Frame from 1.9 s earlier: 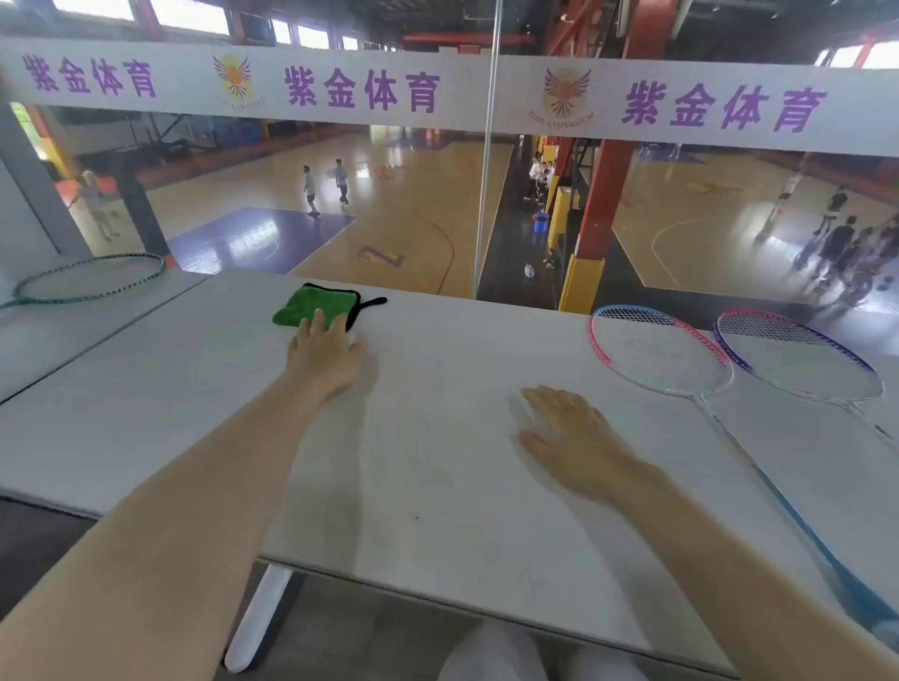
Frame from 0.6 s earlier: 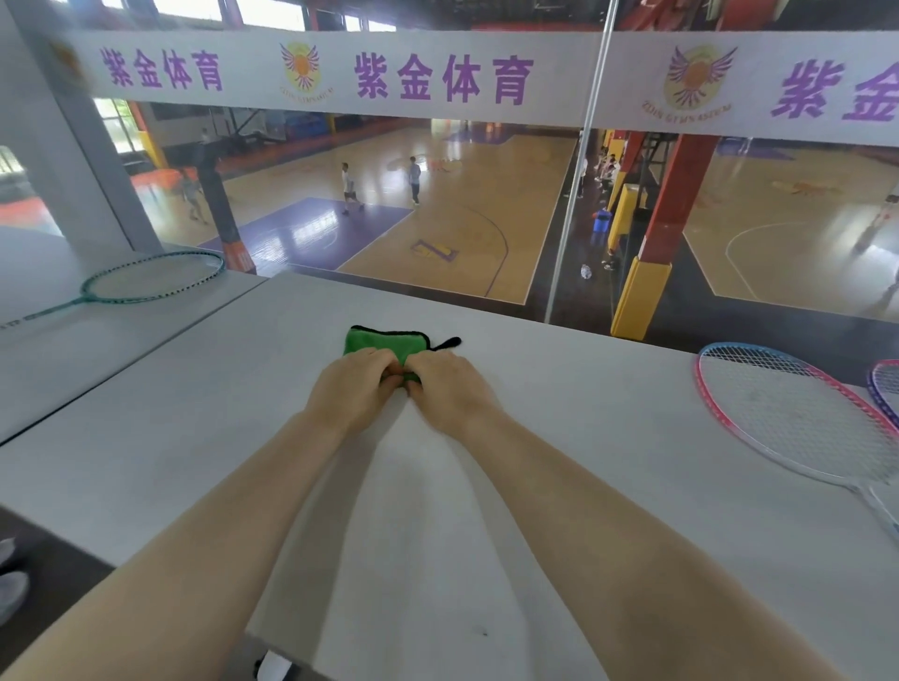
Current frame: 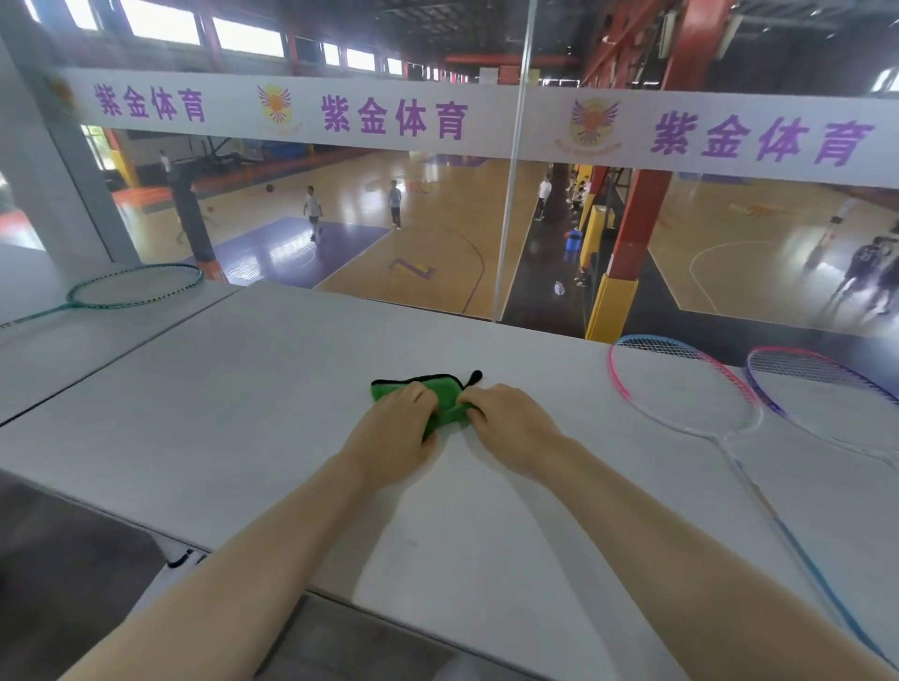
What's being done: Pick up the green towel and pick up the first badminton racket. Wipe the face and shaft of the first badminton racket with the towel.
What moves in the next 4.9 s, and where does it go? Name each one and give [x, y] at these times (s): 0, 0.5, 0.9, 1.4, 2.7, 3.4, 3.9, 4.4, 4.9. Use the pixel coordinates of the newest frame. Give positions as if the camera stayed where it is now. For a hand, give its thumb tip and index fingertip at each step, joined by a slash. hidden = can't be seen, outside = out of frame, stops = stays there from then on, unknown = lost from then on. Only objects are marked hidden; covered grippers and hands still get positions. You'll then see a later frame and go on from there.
green towel with black trim: [428, 395] [562, 462] [598, 459] [584, 437] [621, 437] [593, 437] [570, 422] [611, 401] [634, 394]
pink, blue and white badminton racket with blue shaft: [749, 482] [749, 482] [749, 482] [739, 482] [743, 498] [702, 464] [686, 426] [674, 416] [673, 423]
left hand: [434, 427]/[427, 421] [587, 481]/[577, 503] [591, 446]/[593, 457] [568, 417]/[580, 432] [604, 427]/[600, 423] [571, 417]/[589, 427] [535, 408]/[559, 392] [596, 399]/[601, 379] [629, 369]/[626, 373]
right hand: [475, 405]/[465, 412] [627, 476]/[615, 475] [770, 517]/[782, 494] [788, 522]/[777, 521] [860, 618]/outside [881, 663]/[893, 657] [841, 605]/[895, 657] [834, 602]/[882, 644] [837, 606]/outside

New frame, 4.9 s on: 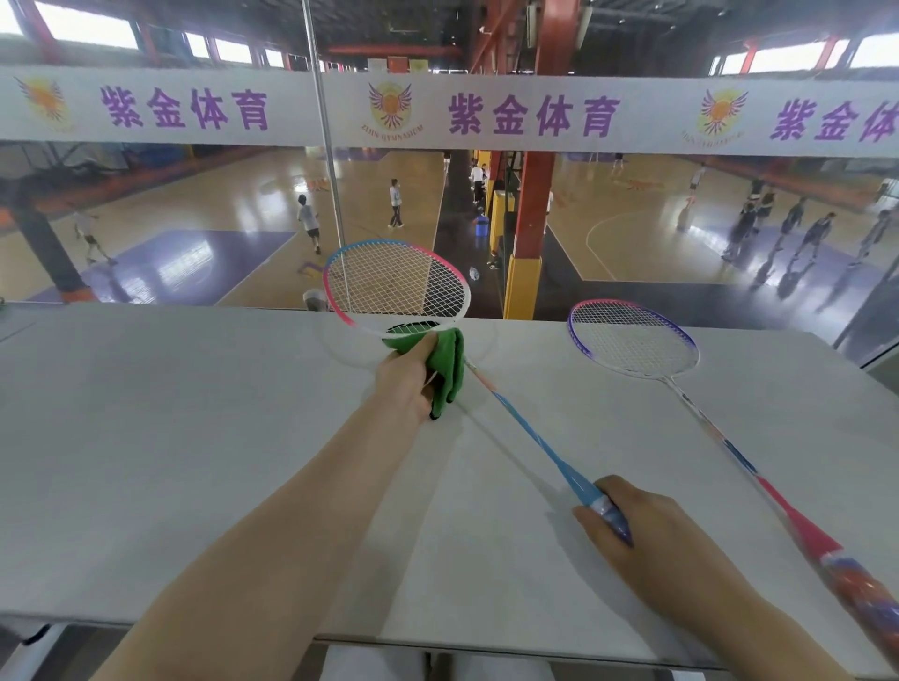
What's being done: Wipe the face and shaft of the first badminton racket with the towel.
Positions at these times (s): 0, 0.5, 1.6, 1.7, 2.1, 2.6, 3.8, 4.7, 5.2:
green towel with black trim: [440, 358] [435, 352] [405, 386] [397, 390] [370, 404] [346, 413] [305, 421] [284, 411] [272, 411]
pink, blue and white badminton racket with blue shaft: [482, 379] [474, 375] [478, 396] [482, 395] [486, 390] [494, 390] [513, 402] [535, 422] [520, 429]
left hand: [437, 336]/[440, 340] [430, 321]/[435, 332] [394, 352]/[401, 366] [390, 354]/[399, 368] [365, 362]/[376, 377] [338, 368]/[350, 383] [294, 367]/[299, 388] [262, 346]/[276, 379] [254, 340]/[254, 383]
right hand: [581, 505]/[614, 530] [570, 505]/[591, 522] [605, 498]/[627, 513] [609, 492]/[635, 509] [626, 481]/[640, 487] [632, 470]/[657, 482] [652, 448]/[673, 465] [674, 465]/[704, 481] [657, 460]/[687, 476]

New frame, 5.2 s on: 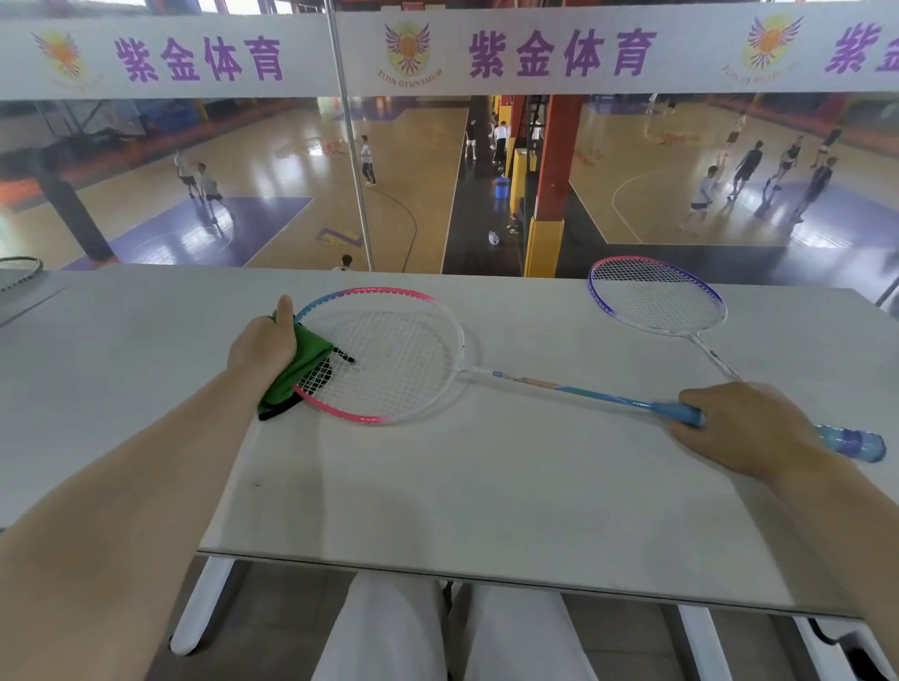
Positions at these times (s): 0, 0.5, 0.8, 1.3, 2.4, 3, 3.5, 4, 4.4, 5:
green towel with black trim: [299, 365] [297, 339] [294, 349] [361, 347] [404, 382] [399, 377] [377, 360] [329, 363] [302, 367] [288, 360]
pink, blue and white badminton racket with blue shaft: [541, 383] [551, 371] [541, 382] [503, 405] [511, 398] [514, 392] [528, 399] [556, 399] [563, 397] [566, 387]
left hand: [280, 295]/[281, 338] [292, 306]/[306, 316] [301, 308]/[304, 322] [392, 322]/[391, 337] [432, 382]/[429, 379] [419, 379]/[432, 381] [404, 347]/[414, 355] [356, 338]/[359, 350] [330, 341]/[333, 348] [304, 331]/[307, 342]
right hand: [679, 414]/[710, 429] [680, 409]/[713, 422] [671, 410]/[707, 423] [622, 394]/[647, 396] [637, 376]/[666, 379] [640, 381]/[672, 385] [647, 388]/[678, 394] [680, 400]/[714, 404] [698, 411]/[732, 416] [714, 414]/[738, 431]

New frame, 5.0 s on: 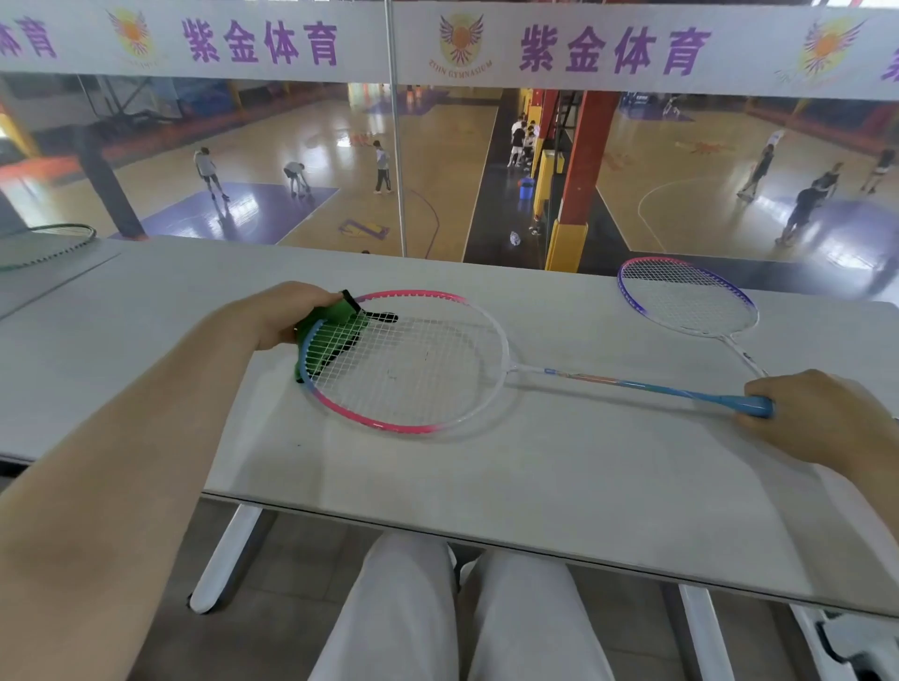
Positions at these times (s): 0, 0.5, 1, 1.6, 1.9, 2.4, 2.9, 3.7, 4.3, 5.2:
green towel with black trim: [329, 333] [322, 319] [364, 326] [455, 313] [447, 284] [433, 277] [430, 289] [423, 286] [420, 297] [457, 312]
pink, blue and white badminton racket with blue shaft: [596, 378] [568, 369] [546, 348] [492, 338] [473, 318] [458, 316] [452, 326] [441, 322] [443, 334] [459, 334]
left hand: [346, 306]/[347, 317] [322, 297]/[336, 303] [367, 302]/[377, 304] [433, 299]/[446, 304] [420, 274]/[441, 273] [407, 259]/[427, 257] [408, 266]/[420, 268] [402, 273]/[407, 262] [398, 283]/[414, 278] [435, 298]/[450, 293]
right hand: [745, 412]/[769, 430] [717, 415]/[740, 437] [694, 416]/[704, 435] [626, 409]/[637, 427] [603, 420]/[616, 437] [558, 435]/[592, 457] [561, 424]/[591, 440] [550, 428]/[569, 457] [545, 428]/[577, 444] [521, 410]/[542, 441]

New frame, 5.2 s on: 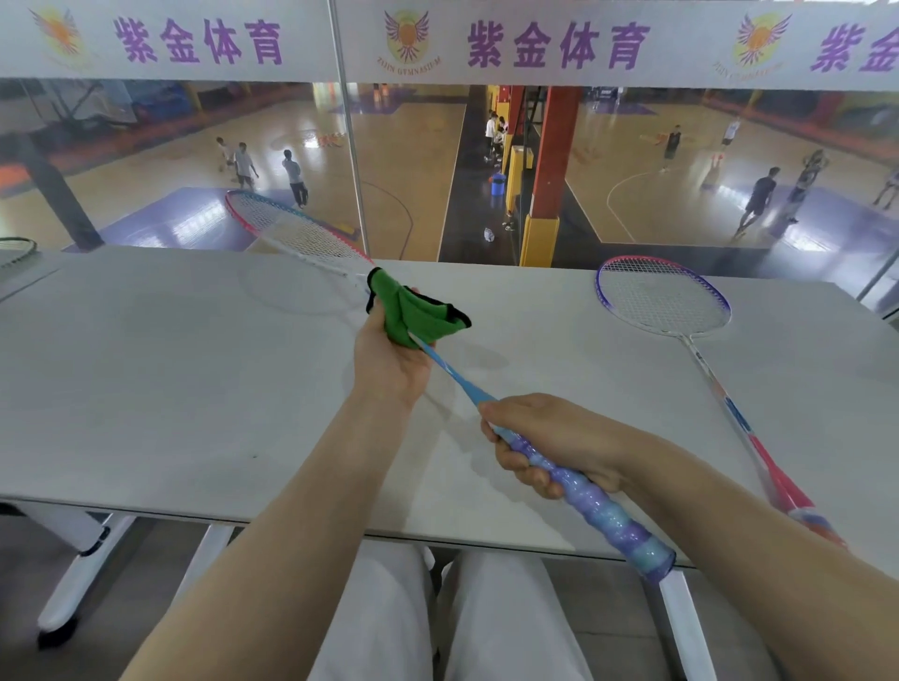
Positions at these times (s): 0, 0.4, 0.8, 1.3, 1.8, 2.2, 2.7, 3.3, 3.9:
green towel with black trim: [413, 312] [452, 335] [480, 365] [394, 304] [428, 313] [474, 344] [457, 334] [468, 353] [457, 402]
pink, blue and white badminton racket with blue shaft: [410, 334] [392, 296] [403, 305] [403, 336] [385, 296] [404, 292] [378, 263] [377, 229] [391, 296]
left hand: [391, 299]/[405, 293] [427, 314]/[446, 313] [459, 338]/[485, 354] [379, 268]/[392, 288] [427, 280]/[438, 318] [472, 315]/[481, 339] [459, 297]/[475, 337] [448, 343]/[481, 352] [466, 381]/[476, 395]
right hand: [476, 407]/[497, 436] [465, 410]/[498, 424] [478, 442]/[502, 440] [520, 449]/[542, 452] [499, 420]/[523, 423] [484, 401]/[508, 401] [486, 417]/[504, 446] [476, 378]/[489, 411] [489, 344]/[483, 372]

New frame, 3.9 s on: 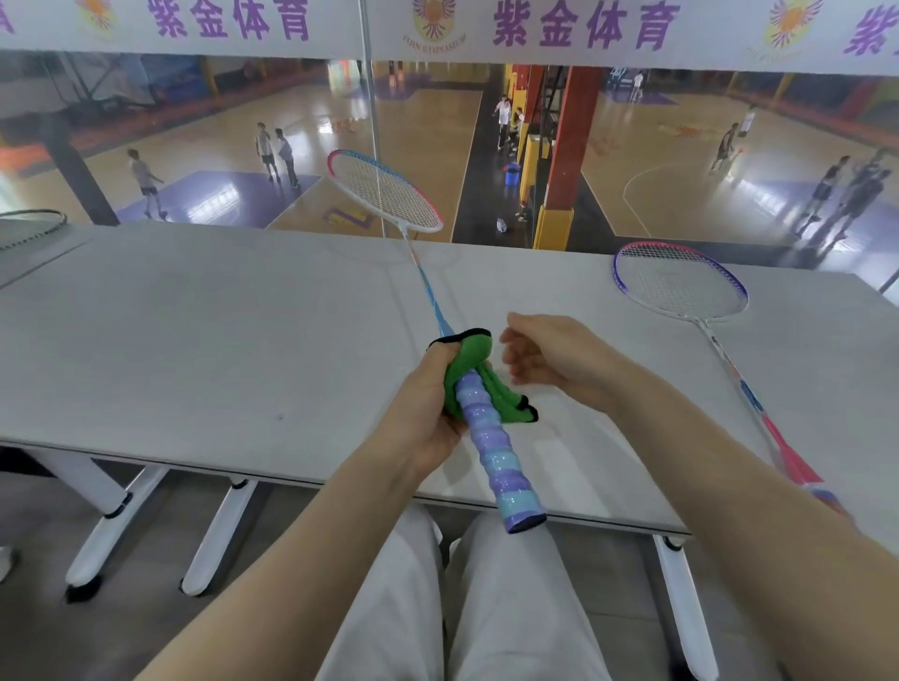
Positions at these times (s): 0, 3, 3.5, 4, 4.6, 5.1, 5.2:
green towel with black trim: [478, 368] hidden [500, 433] [511, 406] [452, 345] [400, 331] [385, 321]
pink, blue and white badminton racket with blue shaft: [417, 264] hidden [573, 269] [568, 278] [410, 238] [332, 274] [320, 273]

